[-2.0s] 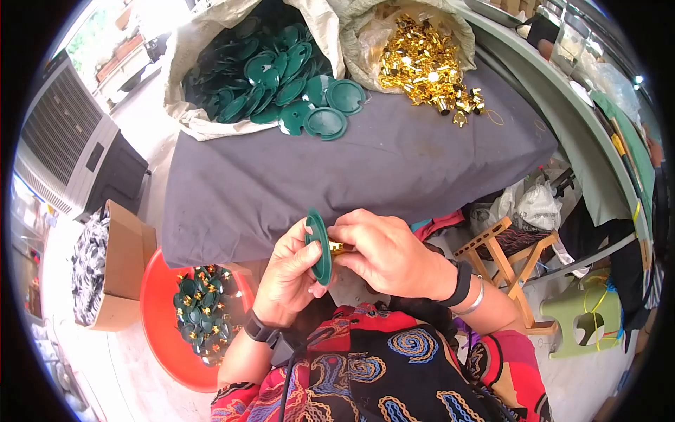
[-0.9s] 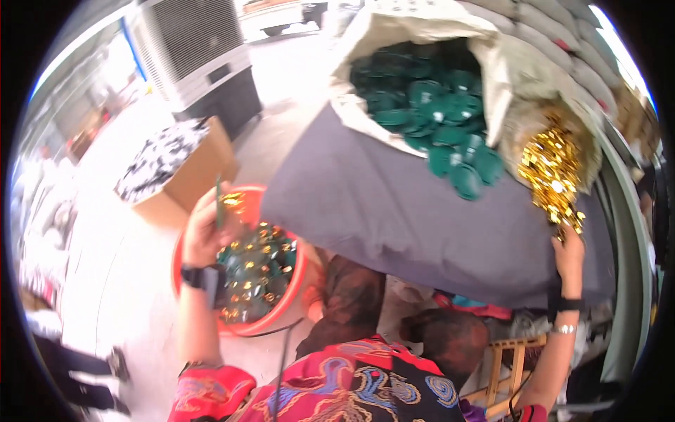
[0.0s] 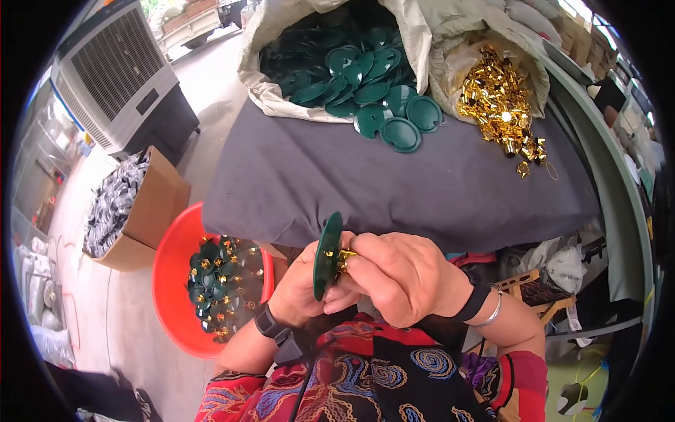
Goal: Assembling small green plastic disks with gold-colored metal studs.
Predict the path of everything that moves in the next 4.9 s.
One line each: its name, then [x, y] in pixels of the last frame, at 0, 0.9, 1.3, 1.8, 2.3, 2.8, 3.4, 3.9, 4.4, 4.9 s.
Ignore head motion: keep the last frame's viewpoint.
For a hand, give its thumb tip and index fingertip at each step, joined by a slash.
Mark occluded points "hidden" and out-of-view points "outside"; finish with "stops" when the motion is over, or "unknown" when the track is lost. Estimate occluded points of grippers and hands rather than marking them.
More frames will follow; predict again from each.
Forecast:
green plastic disk: [328, 255] [332, 261] [340, 266] [514, 228] hidden hidden hidden hidden hidden hidden
gold metal stud: [345, 260] [343, 265] [353, 257] [528, 241] hidden hidden hidden hidden hidden hidden
green plastic disk: [400, 134] [400, 134] [400, 134] [400, 134] [400, 134] [400, 134] [410, 172] [420, 217] [413, 223] [417, 228]
gold metal stud: hidden hidden hidden hidden hidden hidden [496, 196] [447, 228] [436, 234] [432, 238]
left hand: [328, 247]/[349, 256] [309, 215]/[381, 196] [347, 285]/[378, 187] [416, 196]/[437, 165] [454, 180]/[464, 170] [365, 130]/[367, 116] [416, 144]/[406, 144] [422, 230]/[428, 225] [415, 243]/[421, 233] [411, 257]/[425, 234]
right hand: [347, 292]/[356, 257] [348, 279]/[352, 269] [346, 265]/[360, 254] [525, 235]/[522, 218] unknown

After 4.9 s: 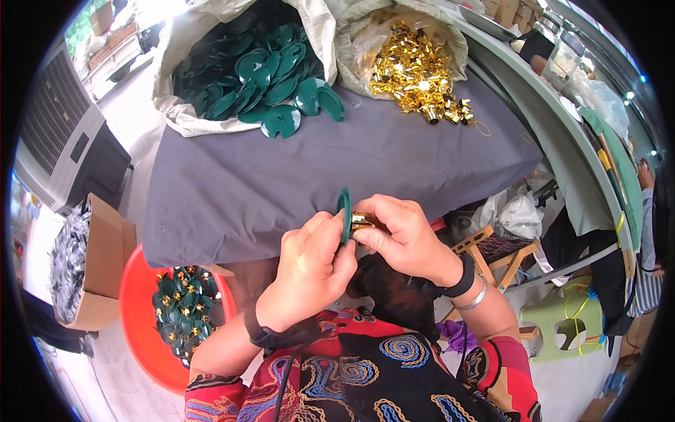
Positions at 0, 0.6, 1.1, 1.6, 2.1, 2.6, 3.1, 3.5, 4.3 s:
green plastic disk: [344, 215] [147, 241] hidden hidden hidden hidden hidden hidden hidden
gold metal stud: [362, 222] [156, 242] hidden hidden hidden hidden hidden hidden hidden
green plastic disk: [281, 121] [281, 121] [281, 121] [281, 116] [273, 123] [336, 206] [342, 220] [214, 213] hidden
gold metal stud: hidden hidden hidden hidden hidden [361, 207] [354, 229] [227, 221] hidden
left hand: [345, 246]/[352, 220] [141, 252]/[148, 244] [247, 154]/[247, 133] [282, 134]/[271, 117] [274, 137]/[270, 132] [343, 221]/[350, 203] [336, 254]/[342, 225] [212, 238]/[216, 217] [341, 138]/[339, 134]
right hand: [354, 235]/[358, 218] [417, 134]/[423, 123] [420, 127]/[422, 123] [422, 139]/[408, 110] [418, 148]/[415, 140] [362, 219]/[355, 195] [350, 237]/[352, 226] [364, 179]/[361, 172] [438, 127]/[433, 114]

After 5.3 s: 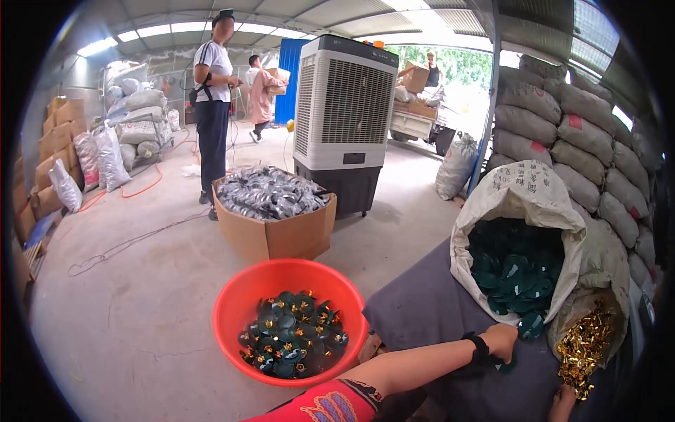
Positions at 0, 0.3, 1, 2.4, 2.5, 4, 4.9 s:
green plastic disk: [505, 360] [508, 356] [506, 357] [508, 406] [507, 406] hidden hidden
gold metal stud: hidden hidden [526, 394] [498, 417] [498, 417] hidden hidden
green plastic disk: [530, 326] [530, 326] [530, 326] [530, 326] [530, 326] [530, 326] [538, 314]
left hand: [501, 362]/[505, 347] [505, 368]/[507, 348] [495, 364]/[499, 357] [485, 418]/[499, 410] [483, 420]/[498, 411] unknown
right hand: [558, 394]/[562, 387] [558, 394]/[563, 387] [519, 399]/[528, 388] [491, 421]/[501, 412] [489, 421]/[496, 413] outside [565, 397]/[575, 381]

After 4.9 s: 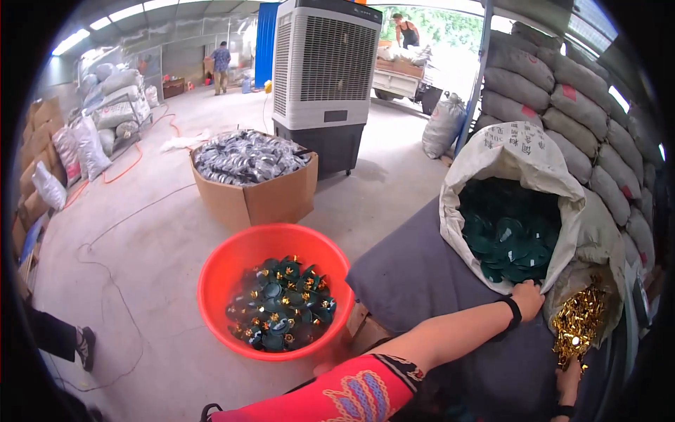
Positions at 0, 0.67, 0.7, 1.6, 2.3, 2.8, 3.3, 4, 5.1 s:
green plastic disk: [534, 284] [504, 288] [504, 288] [478, 343] [487, 348] [486, 347] [496, 356] hidden [495, 346]
left hand: [528, 308]/[534, 299] [505, 286]/[514, 274] [504, 285]/[512, 274] [477, 336]/[477, 324] [483, 340]/[482, 336] [481, 341]/[480, 337] [491, 361]/[489, 355] [497, 354]/[502, 333] [493, 348]/[495, 344]
right hand: [558, 373]/[568, 358] [551, 355]/[557, 348] [549, 356]/[554, 348] [547, 360]/[552, 352] [535, 367]/[537, 363] [537, 365]/[537, 362] [550, 382]/[555, 370] [552, 375]/[554, 363] [506, 362]/[512, 350]

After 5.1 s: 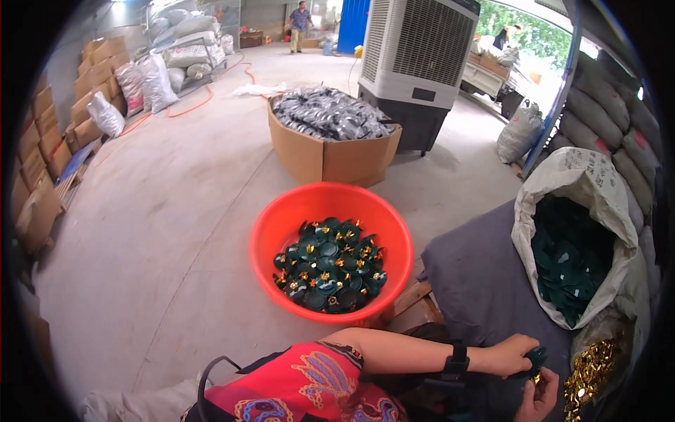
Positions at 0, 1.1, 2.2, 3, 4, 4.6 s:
green plastic disk: [530, 362] [501, 341] hidden hidden hidden hidden
gold metal stud: [536, 378] [508, 355] hidden hidden hidden hidden
left hand: [527, 364]/[529, 360] [496, 349]/[502, 343] [524, 378]/[535, 373] [506, 353]/[511, 350] [510, 349]/[515, 344] [510, 349]/[515, 344]
right hand: [534, 380]/[542, 370] [502, 363]/[515, 347] unknown

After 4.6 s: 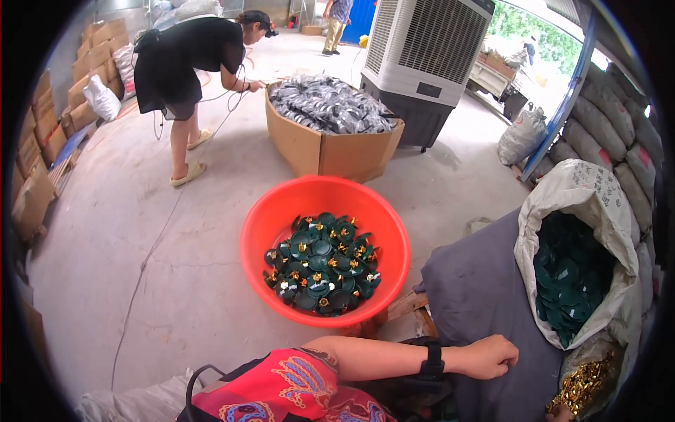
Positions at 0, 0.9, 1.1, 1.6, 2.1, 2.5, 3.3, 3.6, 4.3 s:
green plastic disk: hidden hidden hidden hidden hidden hidden [548, 326] [511, 384] [508, 396]
gold metal stud: hidden hidden hidden [544, 420] outside [522, 421] [524, 420] [513, 410] [508, 408]
left hand: [503, 369]/[508, 364] [499, 368]/[506, 363] [499, 368]/[507, 364] [500, 366]/[508, 362] [508, 347]/[509, 347] [536, 288]/[541, 270] [540, 329]/[536, 324] [508, 386]/[509, 387] [501, 402]/[499, 405]
right hand: [549, 414]/[556, 407] outside/[545, 415] outside/[545, 413] outside/[547, 414] outside/[534, 421] outside/[526, 416] outside/[529, 416] [505, 417]/[518, 406] [502, 413]/[513, 403]

